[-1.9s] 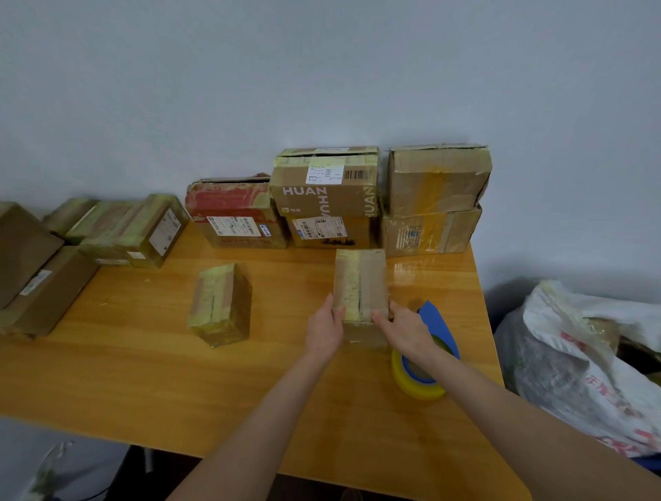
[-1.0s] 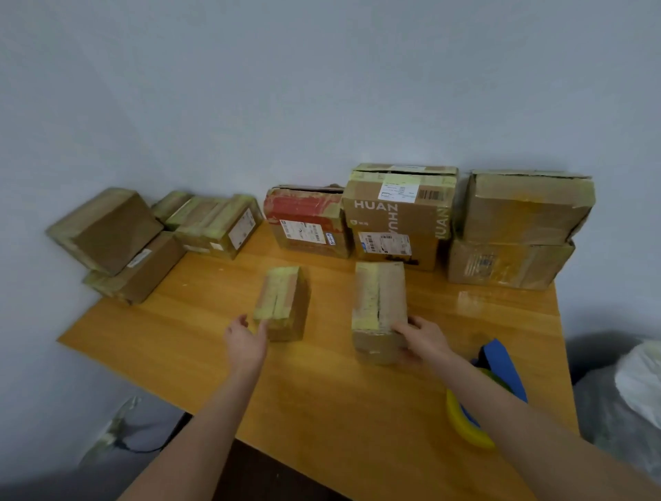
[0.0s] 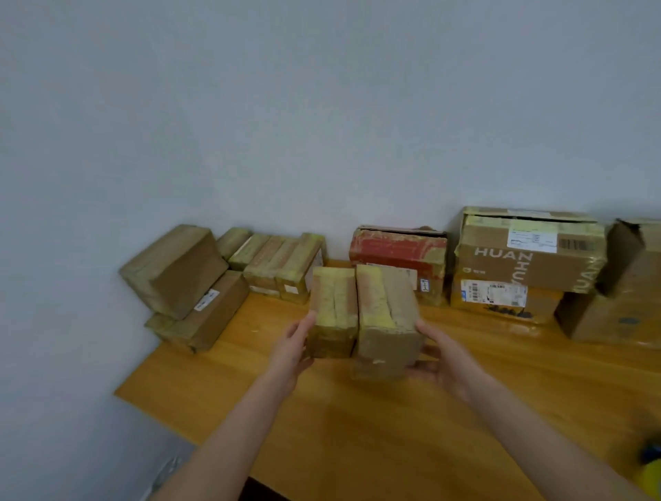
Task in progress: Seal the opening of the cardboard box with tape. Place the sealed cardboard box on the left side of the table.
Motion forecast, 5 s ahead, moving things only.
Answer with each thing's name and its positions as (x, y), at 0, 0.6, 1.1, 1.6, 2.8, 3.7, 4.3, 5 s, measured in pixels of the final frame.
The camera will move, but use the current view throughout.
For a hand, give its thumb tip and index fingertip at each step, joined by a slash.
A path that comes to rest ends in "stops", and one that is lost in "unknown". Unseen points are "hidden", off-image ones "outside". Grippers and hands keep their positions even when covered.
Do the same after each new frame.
small taped cardboard box with white side label: (387, 318) (291, 229) (261, 229) (262, 229) (268, 230) stops
smaller yellow-taped cardboard box: (333, 311) (249, 223) (235, 226) stops
HUAZHU printed cardboard box: (529, 251) (529, 251) hidden hidden (520, 244) (522, 272) (546, 438) (550, 437)
left hand: (315, 314)/(314, 320) (230, 222)/(232, 220) (224, 225)/(229, 226) (225, 216)/(233, 210) (463, 233)/(440, 216) (482, 229)/(442, 228) (477, 400)/(460, 378) (543, 437)/(515, 379)
right hand: (410, 326)/(410, 330) (302, 228)/(304, 232) (262, 220)/(278, 226) (262, 220)/(280, 229) (531, 235)/(565, 221) (623, 253)/(610, 268) (628, 425)/(643, 458) (585, 449)/(592, 407)

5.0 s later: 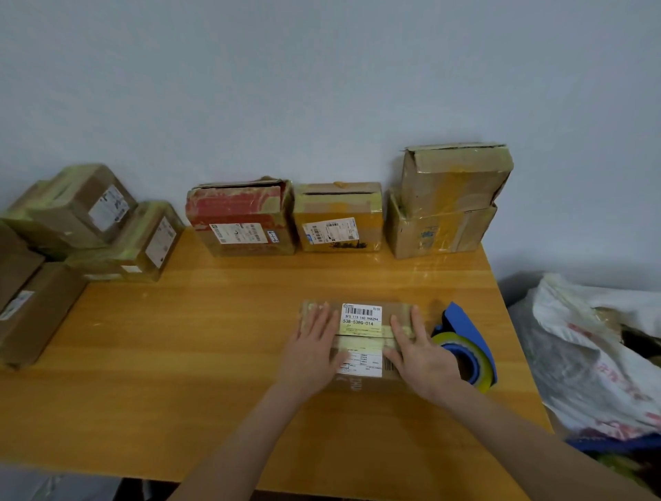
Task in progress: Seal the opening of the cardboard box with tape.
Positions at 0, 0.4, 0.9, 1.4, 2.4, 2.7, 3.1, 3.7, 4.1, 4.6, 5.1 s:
HUAZHU printed cardboard box: (356, 345) (361, 346) (366, 346) (384, 349) (373, 355) (373, 355) (373, 355) (379, 351) (380, 350) (369, 346) (367, 345)
blue tape dispenser with yellowish tape roll: (463, 351) (456, 356) (453, 353) (388, 296) (369, 310) (392, 314) (391, 317) (383, 316) (396, 321) (395, 318) (404, 321)
left hand: (349, 347)/(333, 305) (357, 381)/(337, 315) (349, 385)/(330, 314) (365, 375)/(346, 314) (311, 307)/(314, 313) (284, 320)/(282, 333) (300, 329)/(300, 342) (360, 355)/(343, 314) (354, 350)/(339, 314) (350, 351)/(332, 311) (356, 342)/(349, 311)
right hand: (382, 346)/(392, 311) (446, 326)/(471, 310) (459, 353)/(472, 351) (394, 312)/(391, 274) (367, 332)/(357, 290) (390, 327)/(376, 290) (387, 329)/(374, 288) (381, 330)/(377, 286) (397, 331)/(390, 291) (390, 326)/(388, 286) (410, 330)/(398, 290)

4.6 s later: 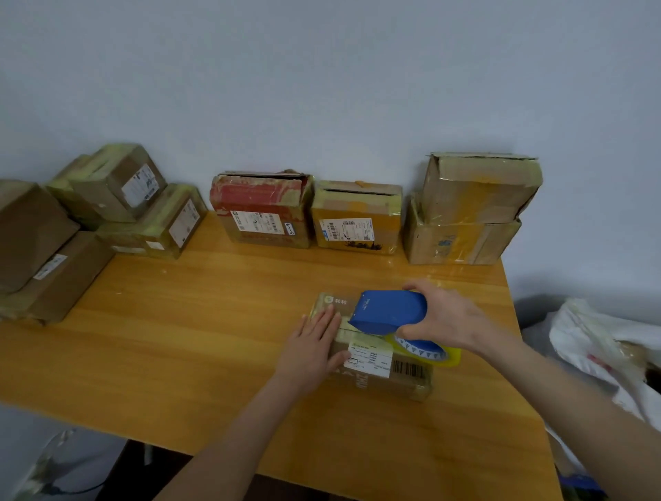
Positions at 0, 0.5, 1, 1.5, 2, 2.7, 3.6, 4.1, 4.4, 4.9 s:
HUAZHU printed cardboard box: (370, 347) (368, 346) (349, 337) (346, 337) (342, 331) (342, 330) (345, 327) (345, 325) (342, 328) (364, 304)
blue tape dispenser with yellowish tape roll: (401, 323) (409, 327) (411, 328) (421, 329) (436, 343) (468, 350) (480, 364) (452, 353) (463, 342) (463, 315)
left hand: (351, 349)/(338, 308) (358, 341)/(355, 310) (345, 336)/(335, 302) (363, 346)/(352, 308) (354, 340)/(348, 303) (379, 344)/(376, 312) (398, 347)/(396, 313) (398, 346)/(398, 315) (409, 354)/(388, 308) (381, 362)/(378, 314)
right hand: (393, 330)/(396, 290) (412, 336)/(406, 295) (410, 339)/(406, 296) (422, 340)/(414, 296) (439, 363)/(440, 320) (473, 362)/(462, 321) (494, 382)/(466, 335) (451, 362)/(430, 331) (456, 344)/(449, 322) (462, 325)/(463, 295)

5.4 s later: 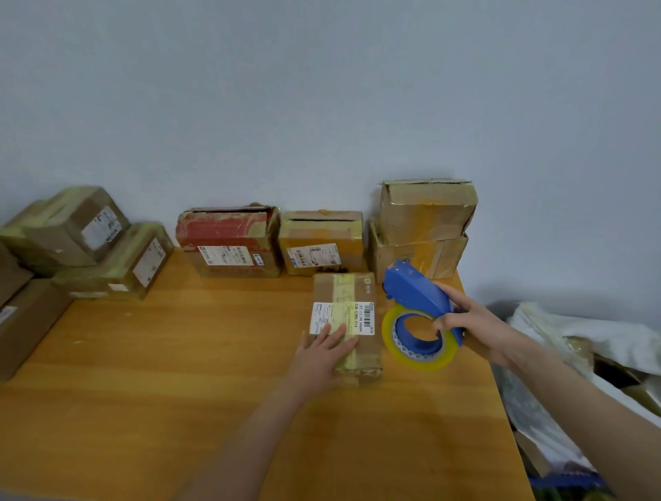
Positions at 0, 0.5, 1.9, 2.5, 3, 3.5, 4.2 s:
blue tape dispenser with yellowish tape roll: (419, 314) (408, 324) (421, 360) (435, 367) (426, 367) (421, 370) (430, 370)
left hand: (348, 375)/(356, 332) (338, 273)/(357, 304) (289, 347)/(287, 351) (289, 351)/(289, 359) (296, 355)/(297, 361) (287, 362)/(276, 343) (358, 362)/(358, 333)
right hand: (432, 331)/(417, 288) (427, 348)/(401, 295) (427, 376)/(408, 330) (444, 385)/(419, 335) (434, 384)/(416, 337) (428, 384)/(412, 339) (437, 387)/(420, 339)

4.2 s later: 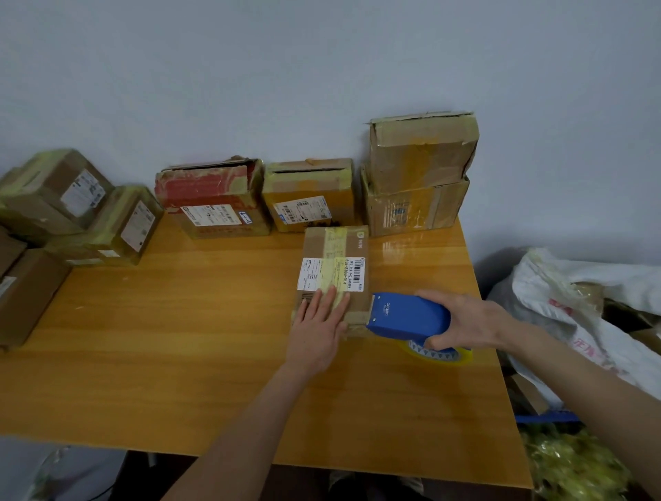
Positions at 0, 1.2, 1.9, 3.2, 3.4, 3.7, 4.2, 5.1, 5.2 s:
HUAZHU printed cardboard box: (334, 280) (332, 280) (328, 279) (331, 276) (330, 276) (331, 276) (326, 277) (302, 280) (302, 279)
blue tape dispenser with yellowish tape roll: (417, 324) (421, 301) (412, 309) stops
left hand: (344, 318)/(345, 289) (343, 318)/(345, 289) (336, 326)/(335, 293) (320, 327)/(300, 278) (304, 326)/(293, 280) (286, 324)/(292, 287) (299, 307)/(283, 287) (286, 302)/(258, 289) (296, 299)/(274, 287)
right hand: (424, 341)/(409, 293) (416, 289)/(424, 287) (338, 326)/(344, 292) (343, 324)/(356, 290) (352, 327)/(357, 289) (352, 323)/(357, 286) (335, 328)/(338, 290) (338, 291)/(356, 247) (331, 296)/(353, 256)

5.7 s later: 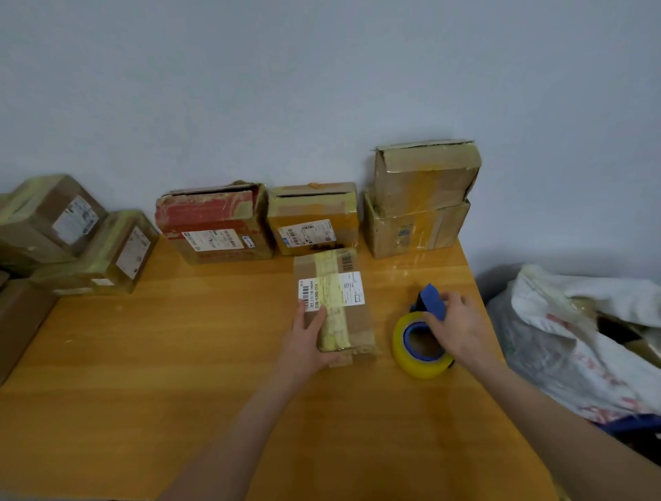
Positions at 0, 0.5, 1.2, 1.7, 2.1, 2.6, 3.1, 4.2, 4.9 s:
blue tape dispenser with yellowish tape roll: (423, 334) (406, 334) (424, 288) (393, 297) (384, 308) (391, 325) (436, 339) (419, 350) (427, 356)
left hand: (343, 357)/(321, 304) (333, 359)/(330, 311) (335, 322)/(317, 289) (340, 293)/(345, 309) (331, 307)/(334, 311) (296, 317)/(294, 324) (278, 343)/(274, 349) (327, 340)/(325, 316) (361, 366)/(362, 327)
right hand: (421, 312)/(441, 297) (415, 343)/(430, 339) (425, 299)/(428, 280) (408, 319)/(389, 283) (396, 331)/(381, 291) (398, 341)/(380, 300) (442, 354)/(422, 318) (419, 365)/(409, 325) (432, 369)/(401, 321)

